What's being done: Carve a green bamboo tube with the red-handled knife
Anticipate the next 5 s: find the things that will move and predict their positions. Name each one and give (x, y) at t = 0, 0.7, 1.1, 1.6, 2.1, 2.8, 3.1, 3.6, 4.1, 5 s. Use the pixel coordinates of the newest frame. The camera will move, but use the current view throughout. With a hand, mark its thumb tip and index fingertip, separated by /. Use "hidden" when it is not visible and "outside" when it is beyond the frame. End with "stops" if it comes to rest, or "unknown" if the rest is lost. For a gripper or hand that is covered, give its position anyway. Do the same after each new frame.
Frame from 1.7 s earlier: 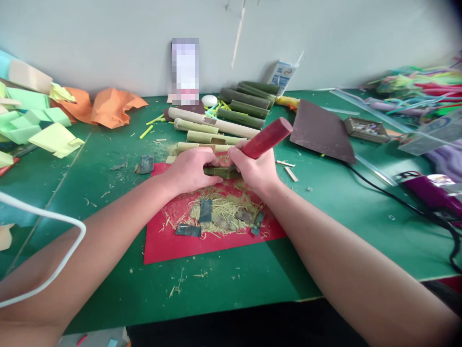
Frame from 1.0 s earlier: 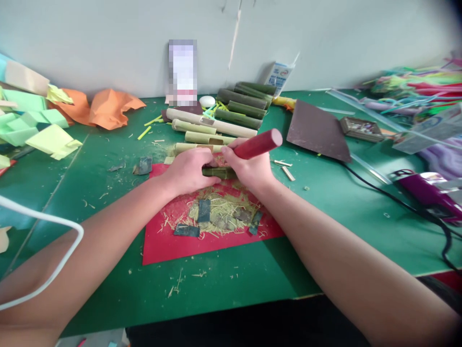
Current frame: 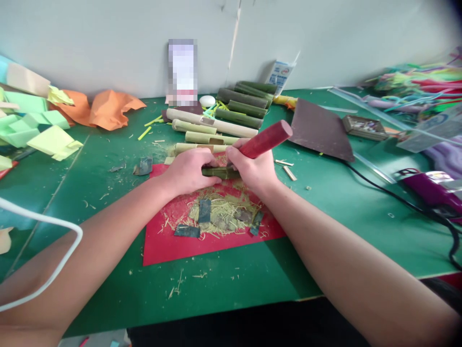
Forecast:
red-handled carving knife: (259, 145) (259, 145) (259, 145) (259, 145) (259, 142) (264, 145) (260, 146) (261, 143) (256, 145) (239, 155)
left hand: (220, 179)/(215, 169) (219, 179)/(216, 169) (219, 179)/(216, 170) (220, 178)/(216, 169) (219, 179)/(215, 169) (220, 177)/(217, 169) (220, 178)/(217, 169) (220, 177)/(215, 169) (220, 178)/(216, 169) (231, 169)/(231, 143)
right hand: (227, 149)/(233, 159) (225, 149)/(231, 160) (226, 149)/(232, 160) (226, 148)/(231, 159) (230, 151)/(235, 159) (232, 149)/(236, 160) (228, 148)/(233, 159) (231, 152)/(237, 161) (226, 154)/(232, 161) (221, 158)/(230, 163)

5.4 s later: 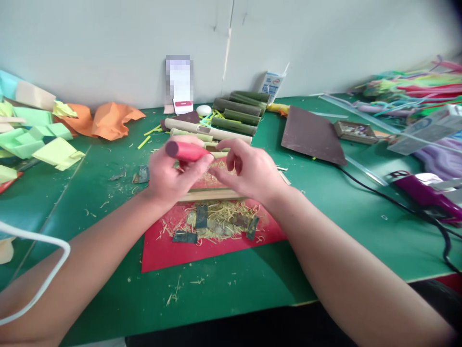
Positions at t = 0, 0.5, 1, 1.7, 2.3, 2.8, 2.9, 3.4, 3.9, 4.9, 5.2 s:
red-handled carving knife: (190, 152) (179, 141) (187, 146) (175, 150) (176, 161) (179, 164) (178, 164) (188, 166) (183, 163) (179, 155) (182, 157)
green bamboo tube: (209, 195) (207, 189) (204, 175) (201, 178) (201, 181) stops
left hand: (213, 157)/(203, 151) (194, 139)/(189, 133) (198, 144)/(194, 141) (193, 147)/(194, 141) (202, 158)/(201, 171) (204, 161)/(201, 172) (204, 162)/(201, 173) (207, 167)/(202, 175) (204, 164)/(200, 174) stops
right hand: (212, 171)/(216, 152) (219, 198)/(210, 181) (221, 183)/(215, 172) (217, 188)/(218, 179) (207, 189)/(217, 184) (204, 189)/(213, 182) (204, 189)/(213, 181) (204, 189)/(213, 182) (202, 190)/(209, 183) stops

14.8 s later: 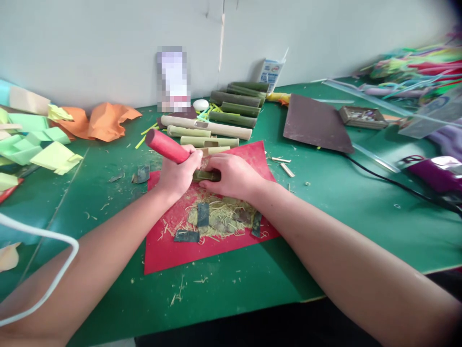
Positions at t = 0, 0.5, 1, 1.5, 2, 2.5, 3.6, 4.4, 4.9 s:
red-handled carving knife: (173, 151) (178, 154) (177, 147) (176, 153) (181, 151) (179, 153) (177, 150) (177, 154) (164, 143)
left hand: (199, 155)/(194, 170) (201, 155)/(196, 168) (200, 162)/(192, 173) (200, 155)/(194, 168) (203, 164)/(194, 174) (201, 156)/(195, 168) (200, 153)/(196, 168) (201, 158)/(195, 171) (195, 146)/(191, 160)

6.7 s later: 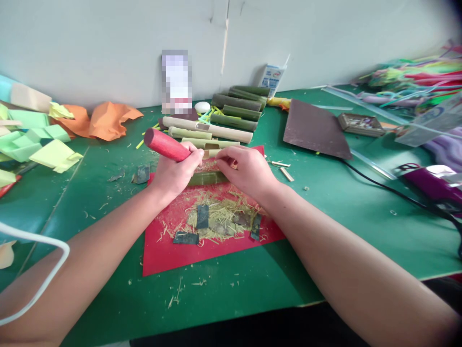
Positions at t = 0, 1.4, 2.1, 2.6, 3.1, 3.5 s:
red-handled carving knife: (174, 149) (182, 152) (180, 157) (158, 141) (182, 157) (186, 165)
green bamboo tube: (201, 178) (201, 179) (203, 179) (199, 182) (199, 187) (200, 188)
left hand: (202, 151)/(199, 164) (206, 156)/(200, 168) (207, 166)/(197, 179) (191, 142)/(191, 143) (209, 166)/(208, 165) (208, 170)/(210, 173)
right hand: (220, 161)/(215, 161) (209, 185)/(209, 177) (210, 185)/(210, 180) (216, 184)/(212, 176) (216, 187)/(217, 178) (215, 187)/(213, 177)

